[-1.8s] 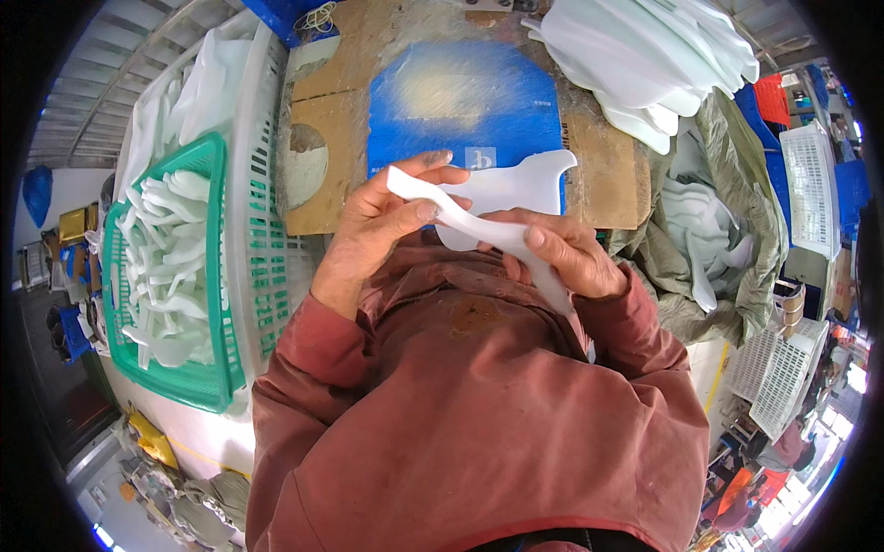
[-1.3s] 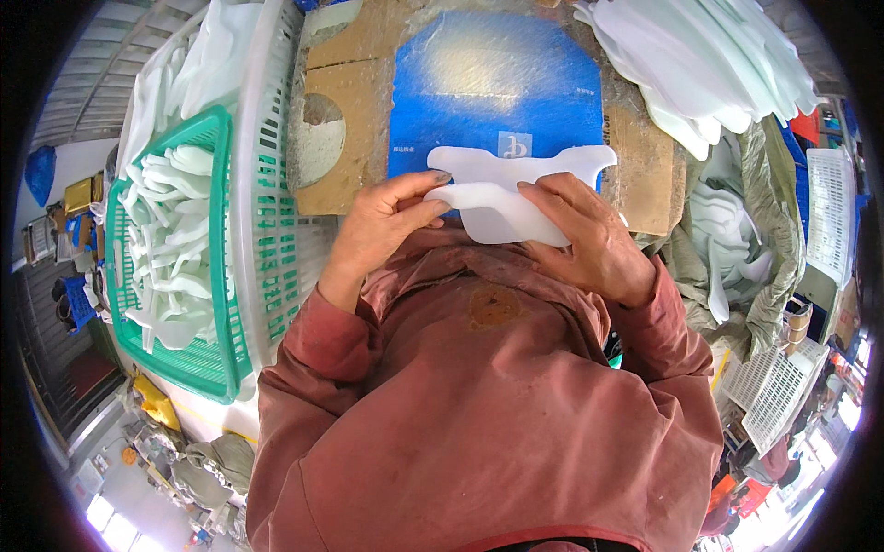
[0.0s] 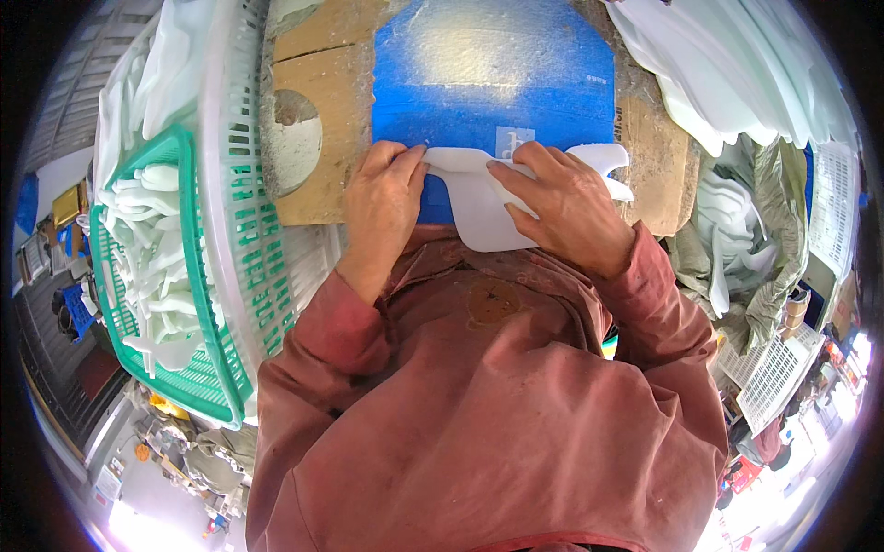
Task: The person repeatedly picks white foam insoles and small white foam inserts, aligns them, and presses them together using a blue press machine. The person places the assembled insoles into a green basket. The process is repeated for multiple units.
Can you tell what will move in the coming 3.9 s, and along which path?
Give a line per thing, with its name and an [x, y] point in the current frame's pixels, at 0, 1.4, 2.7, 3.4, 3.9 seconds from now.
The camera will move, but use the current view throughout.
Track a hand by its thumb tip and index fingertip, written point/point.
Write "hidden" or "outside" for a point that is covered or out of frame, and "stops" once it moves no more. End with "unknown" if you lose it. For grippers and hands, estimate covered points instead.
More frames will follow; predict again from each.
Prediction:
large white foam piece: [500, 204] [535, 220] [561, 209] stops
small white foam insert: [495, 168] [534, 188] [493, 167] [489, 171] [485, 169]
left hand: [424, 165]/[421, 152] [479, 167]/[487, 142] [559, 189]/[568, 162] stops
right hand: [518, 206]/[499, 171] [592, 190]/[586, 172] [602, 161]/[606, 146] [614, 159]/[612, 156] [609, 151]/[614, 150]

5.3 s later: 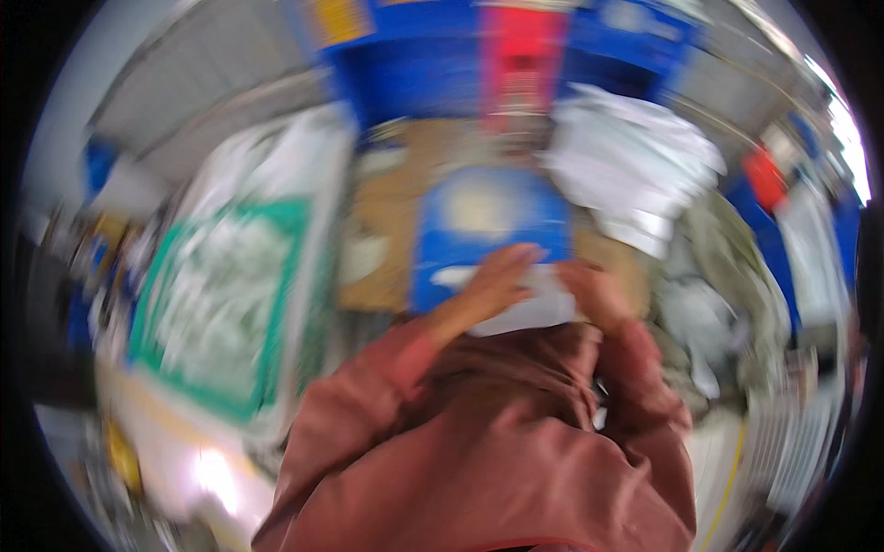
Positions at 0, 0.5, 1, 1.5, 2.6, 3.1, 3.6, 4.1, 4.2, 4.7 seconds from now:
large white foam piece: [532, 304] [516, 270] [262, 140] hidden hidden hidden hidden hidden hidden hidden
small white foam insert: [532, 279] [521, 254] [258, 126] hidden hidden hidden hidden hidden hidden hidden
large white foam piece: hidden hidden hidden hidden [645, 111] [638, 103] [635, 49] [703, 198] [600, 230] [525, 269]
left hand: [529, 293]/[534, 256] [489, 278]/[481, 257] [230, 180]/[227, 160] [187, 201]/[178, 187] [434, 259]/[448, 233] [463, 273]/[479, 248] [541, 274]/[556, 245] [522, 203]/[560, 211] [471, 192]/[517, 201] [425, 273]/[449, 251]
right hand: [560, 279]/[556, 270] [589, 249]/[585, 235] [552, 259]/[544, 249] [552, 266]/[545, 252] [660, 102]/[653, 87] [655, 96]/[651, 93] [683, 51]/[680, 41] [736, 253]/[743, 240] [697, 286]/[705, 278] [603, 308]/[600, 298]

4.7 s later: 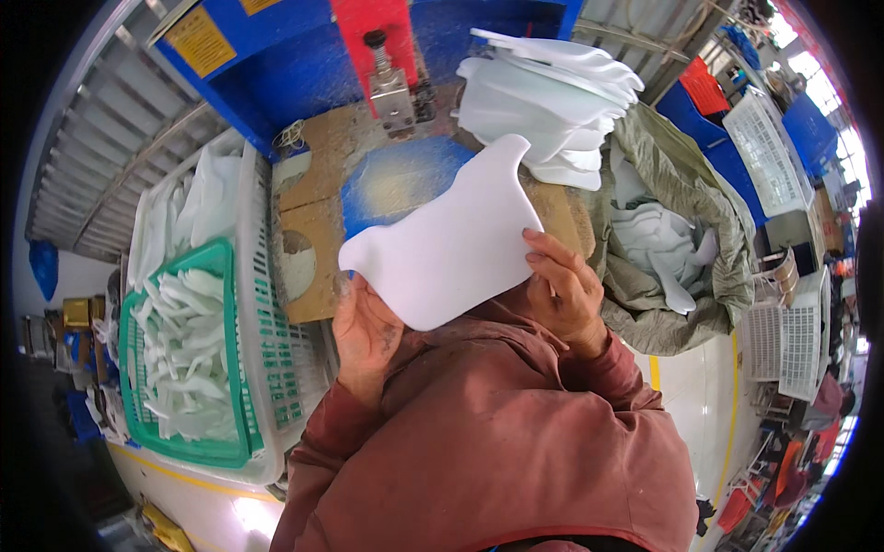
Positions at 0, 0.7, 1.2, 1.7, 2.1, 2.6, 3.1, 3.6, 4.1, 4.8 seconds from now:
large white foam piece: [449, 246] [374, 251] [350, 227] [383, 201] [418, 183] [395, 179] [442, 181] [480, 189] [507, 198] [446, 260]
left hand: [351, 278]/[370, 246] [329, 272]/[321, 253] [298, 237]/[289, 216] [327, 204]/[326, 190] [360, 187]/[360, 179] [342, 180]/[336, 190] [378, 182]/[376, 162] [415, 184]/[415, 166] [443, 193]/[443, 180] [161, 357]/[150, 344]
right hand: [542, 267]/[533, 260] [425, 203]/[418, 190] [407, 176]/[396, 161] [440, 154]/[432, 143] [476, 135]/[472, 126] [452, 124]/[453, 118] [501, 136]/[502, 126] [542, 154]/[544, 143] [572, 172]/[573, 162] [524, 225]/[525, 222]

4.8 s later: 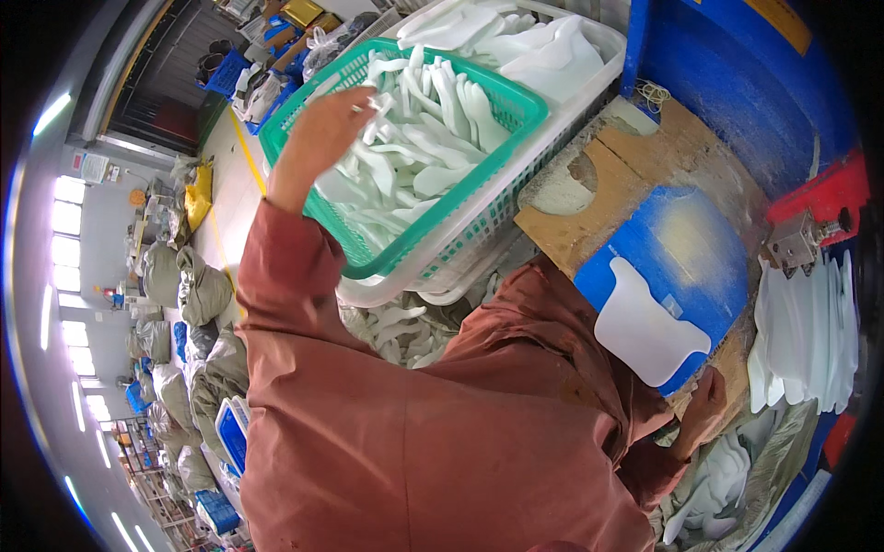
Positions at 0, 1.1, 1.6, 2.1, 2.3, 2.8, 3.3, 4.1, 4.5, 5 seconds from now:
small white foam insert: [376, 113] [341, 112] [620, 325] [632, 348] [631, 346] [629, 348] [635, 365] [650, 384] [646, 407] [640, 328]
left hand: [380, 119]/[380, 98] [313, 137]/[305, 128] [557, 295]/[600, 265] [606, 309]/[636, 289] [604, 302]/[632, 284] [611, 301]/[636, 288] [624, 314]/[630, 300] [638, 329]/[640, 314] [619, 336]/[616, 322] [603, 288]/[608, 279]
right hand: [708, 372]/[708, 369] [701, 352]/[704, 339] [608, 371]/[671, 319] [607, 381]/[653, 339] [609, 381]/[656, 339] [605, 382]/[647, 341] [619, 406]/[651, 380] [635, 427]/[669, 397] [628, 423]/[657, 390] [630, 375]/[649, 336]

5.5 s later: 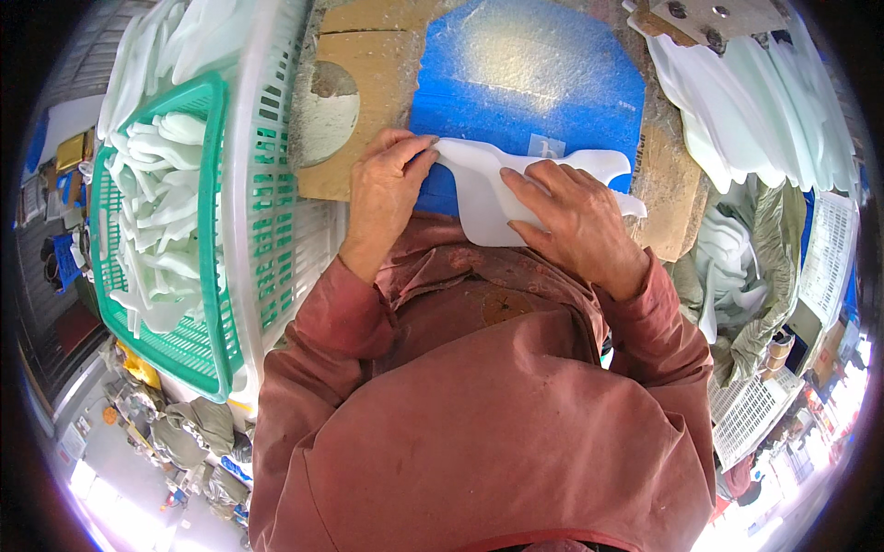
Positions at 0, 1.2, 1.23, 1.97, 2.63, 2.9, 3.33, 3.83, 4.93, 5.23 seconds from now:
large white foam piece: [500, 200] [500, 200] [500, 200] [529, 212] [538, 213] [537, 210] [545, 210] [575, 215] [574, 213] [568, 207]
small white foam insert: [504, 172] [502, 162] [503, 163] [527, 179] [536, 180] [536, 180] [539, 180] [508, 167] [497, 167] [492, 163]
left hand: [431, 154]/[429, 142] [437, 149]/[427, 145] [437, 149]/[427, 145] [477, 155]/[480, 135] [505, 174]/[504, 157] [506, 174]/[504, 157] [516, 176]/[519, 142] [560, 194]/[569, 169] [559, 191]/[569, 169] [556, 187]/[566, 172]
right hand: [523, 228]/[512, 176] [521, 191]/[502, 161] [521, 190]/[503, 160] [568, 196]/[559, 166] [596, 167]/[595, 155] [593, 166]/[592, 153] [584, 162]/[595, 143] [613, 178]/[614, 170] [613, 164]/[618, 161] [615, 162]/[621, 162]

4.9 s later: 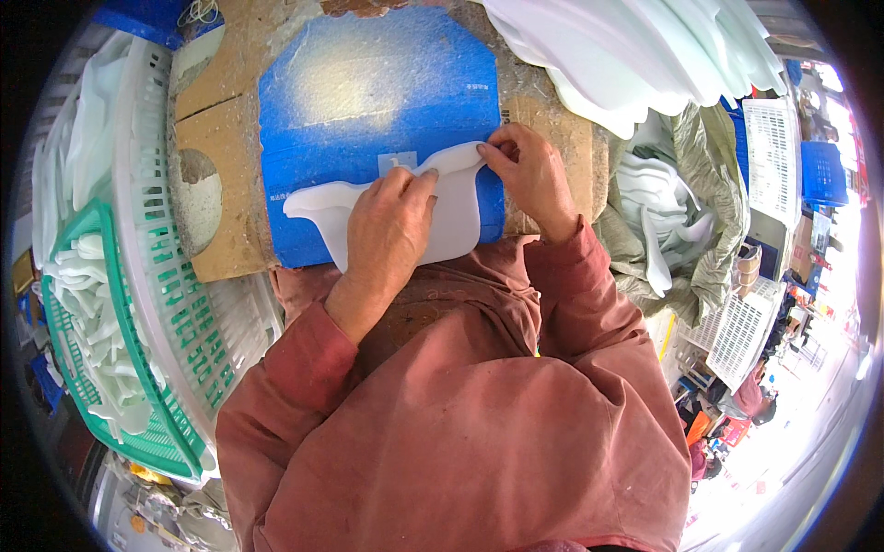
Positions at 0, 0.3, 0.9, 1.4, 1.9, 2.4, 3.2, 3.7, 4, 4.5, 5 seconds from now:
large white foam piece: [445, 221] [440, 215] [420, 220] [393, 268] [87, 176] [50, 152] hidden hidden hidden hidden hidden
small white foam insert: [362, 197] [359, 194] [429, 173] [400, 208] [86, 143] hidden hidden hidden hidden hidden hidden
large white foam piece: hidden hidden hidden hidden hidden outside hidden [610, 179] [419, 229] [322, 219] [261, 187]
left hand: [430, 201]/[433, 175] [429, 196]/[433, 178] [424, 167]/[415, 133] [357, 261]/[351, 224] [58, 283]/[58, 237] unknown
right hand: [486, 151]/[492, 146] [488, 148]/[496, 145] [468, 159]/[465, 142] [508, 189]/[491, 161] [798, 85]/[801, 54] [732, 34]/[730, 1] unknown

